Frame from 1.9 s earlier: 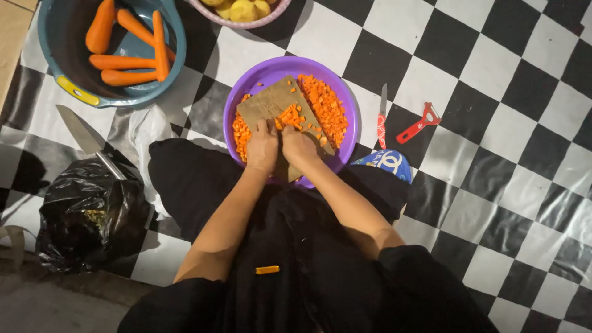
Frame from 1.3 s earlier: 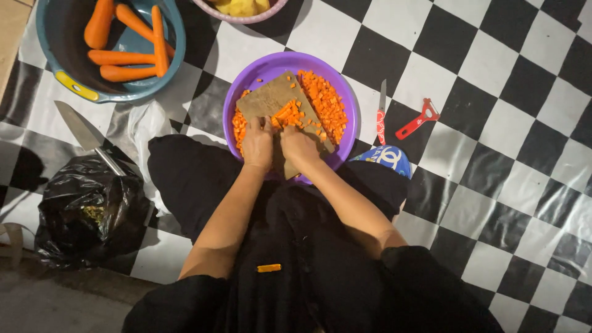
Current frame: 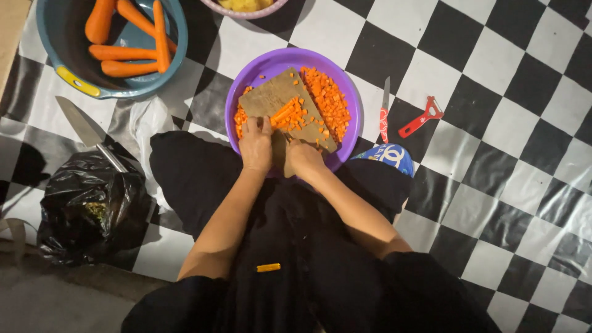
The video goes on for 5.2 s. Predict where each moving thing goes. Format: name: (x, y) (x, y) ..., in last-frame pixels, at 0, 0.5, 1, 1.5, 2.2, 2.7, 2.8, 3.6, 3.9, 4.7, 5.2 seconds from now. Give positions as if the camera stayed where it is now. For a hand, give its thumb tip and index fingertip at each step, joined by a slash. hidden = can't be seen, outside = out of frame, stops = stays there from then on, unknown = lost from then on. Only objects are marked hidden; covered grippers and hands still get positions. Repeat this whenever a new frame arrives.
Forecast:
small kitchen knife with dark blade: (286, 137) (273, 126) (276, 132) (282, 138) (304, 149) (298, 143) (298, 142) (294, 144) (300, 149) (294, 147) (304, 154)
bunch of carrot sticks: (274, 121) (271, 123) (271, 127) (270, 130) (282, 131) (291, 140) stops
left hand: (268, 128)/(266, 118) (266, 128)/(265, 118) (267, 131)/(263, 125) (269, 138)/(262, 127) (277, 134)/(276, 132) (287, 145)/(289, 133) (287, 145)/(289, 133) (279, 146)/(281, 136) (281, 146)/(280, 136) (280, 143)/(280, 140) (280, 143)/(280, 142)
right hand: (292, 149)/(296, 150) (278, 133)/(280, 133) (282, 141)/(284, 142) (284, 152)/(291, 152) (310, 162)/(314, 165) (300, 153)/(305, 156) (302, 152)/(305, 154) (299, 152)/(302, 154) (304, 161)/(308, 161) (301, 160)/(303, 160) (306, 168)/(311, 172)

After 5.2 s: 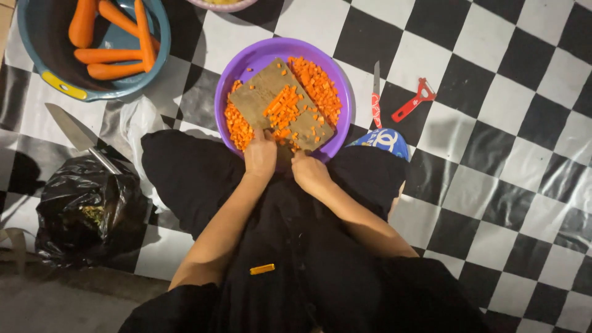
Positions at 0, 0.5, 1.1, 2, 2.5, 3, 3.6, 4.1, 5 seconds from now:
small kitchen knife with dark blade: (291, 146) (293, 136) (287, 140) (280, 142) (283, 147) (277, 141) (274, 141) (278, 147) (289, 150)
left hand: (266, 136)/(266, 136) (270, 139)/(268, 130) (277, 142)/(270, 128) (267, 142)/(265, 133) (268, 143)/(268, 135) (268, 140)/(270, 144) (267, 142)/(269, 147) (267, 143)/(269, 141) (273, 146)/(272, 137)
right hand: (295, 161)/(300, 164) (295, 143)/(300, 149) (290, 151)/(296, 153) (288, 153)/(291, 152) (290, 161)/(294, 162) (284, 153)/(286, 156) (281, 150)/(281, 151) (283, 157)/(287, 158) (295, 161)/(299, 162)

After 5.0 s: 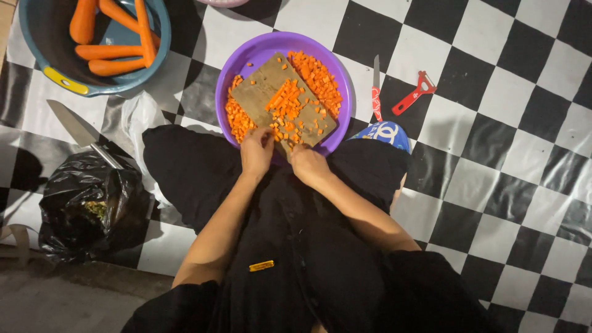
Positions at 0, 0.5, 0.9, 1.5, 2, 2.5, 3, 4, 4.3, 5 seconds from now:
small kitchen knife with dark blade: (289, 144) (289, 143) (288, 145) (285, 146) (300, 139) (302, 136) (288, 149) (288, 139) hidden hidden
left hand: (272, 140)/(272, 132) (276, 148)/(275, 141) (280, 149)/(278, 141) (280, 147)/(279, 143) (261, 134)/(262, 127) (255, 131)/(257, 127) (276, 143)/(273, 140) (266, 130)/(264, 121) (312, 106)/(307, 86) (215, 103)/(213, 98)
right hand: (295, 156)/(300, 156) (293, 157)/(300, 159) (293, 154)/(300, 157) (288, 158)/(293, 161) (301, 150)/(308, 153) (303, 143)/(311, 145) (293, 160)/(301, 162) (294, 153)/(299, 149) (316, 126)/(324, 123) (242, 132)/(245, 122)

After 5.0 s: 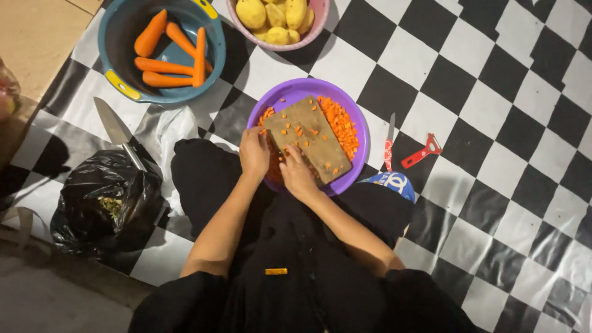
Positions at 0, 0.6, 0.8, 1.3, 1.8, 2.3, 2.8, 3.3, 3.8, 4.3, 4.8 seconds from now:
small kitchen knife with dark blade: hidden hidden hidden hidden (324, 148) (318, 158) (316, 161) (316, 159) (314, 163) (309, 162) hidden
long slender peeled carrot: (200, 57) (211, 68) (210, 63) (271, 114) (313, 154) (332, 155) (335, 153) (335, 150) (334, 152) (330, 152) (328, 154)
left hand: (264, 135)/(263, 131) (215, 74)/(202, 68) (212, 70)/(204, 67) (274, 122)/(265, 106) (316, 163)/(309, 151) (324, 158)/(319, 146) (327, 157)/(321, 159) (328, 159)/(322, 155) (328, 160)/(324, 149) (323, 161)/(319, 148) (334, 163)/(319, 156)
right hand: (280, 164)/(283, 157) (328, 137)/(335, 131) (297, 129)/(302, 115) (299, 168)/(302, 157) (320, 160)/(322, 163) (321, 176)/(323, 171) (321, 177)/(321, 172) (319, 176)/(320, 172) (316, 175)/(317, 175) (314, 171)/(314, 169) (306, 172)/(308, 161)

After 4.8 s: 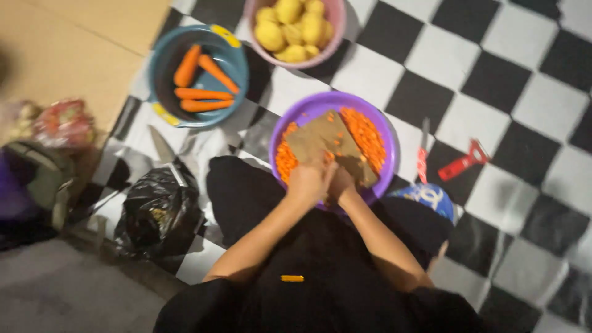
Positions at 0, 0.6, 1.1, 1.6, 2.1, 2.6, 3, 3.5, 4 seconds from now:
small kitchen knife with dark blade: hidden hidden (327, 154) (325, 166) (316, 172) (315, 174) (312, 174) (311, 172) hidden
long slender peeled carrot: (328, 159) (301, 153) (311, 140) (321, 167) stops
left hand: (337, 167)/(324, 161) (322, 133)/(313, 126) (302, 121)/(297, 117) (309, 168)/(312, 160) (305, 175)/(307, 161) (306, 170)/(305, 159) stops
right hand: (324, 175)/(326, 164) (327, 164)/(333, 167) (331, 167)/(332, 164) (335, 179)/(335, 175) (323, 189)/(321, 184) (323, 194)/(323, 182) (318, 193)/(317, 187) (314, 184)/(316, 183) (318, 183)/(320, 183)

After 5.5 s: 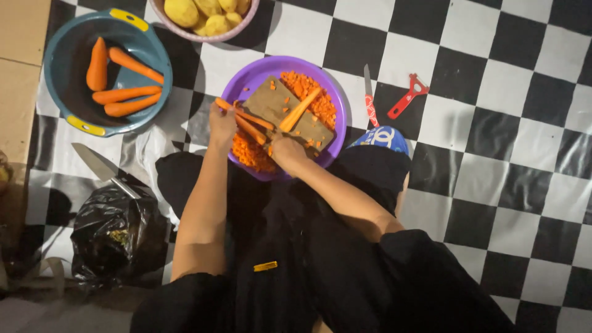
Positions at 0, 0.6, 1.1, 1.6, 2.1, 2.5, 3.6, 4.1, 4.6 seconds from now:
small kitchen knife with dark blade: (268, 136) (274, 152) (289, 147) (304, 143) (266, 141) (292, 137) (258, 130) (261, 140) (245, 128)
long slender peeled carrot: (242, 121) (255, 138) (247, 179) (247, 179) (247, 179) hidden hidden hidden hidden
lengthwise carrot slice: (299, 110) (299, 110) (349, 94) (301, 72) (228, 134) (260, 139) (251, 130) (251, 136) (241, 127)
left hand: (230, 106)/(222, 101) (263, 122)/(257, 111) (336, 110)/(333, 106) (295, 102)/(295, 92) (237, 140)/(234, 135) (259, 140)/(254, 122) (248, 121)/(248, 120) (244, 124)/(246, 125) (240, 121)/(243, 125)
right hand: (273, 149)/(279, 146) (287, 163)/(283, 154) (271, 191)/(272, 183) (306, 146)/(304, 141) (268, 163)/(271, 155) (287, 149)/(291, 154) (266, 144)/(268, 142) (269, 154)/(274, 150) (252, 136)/(255, 133)

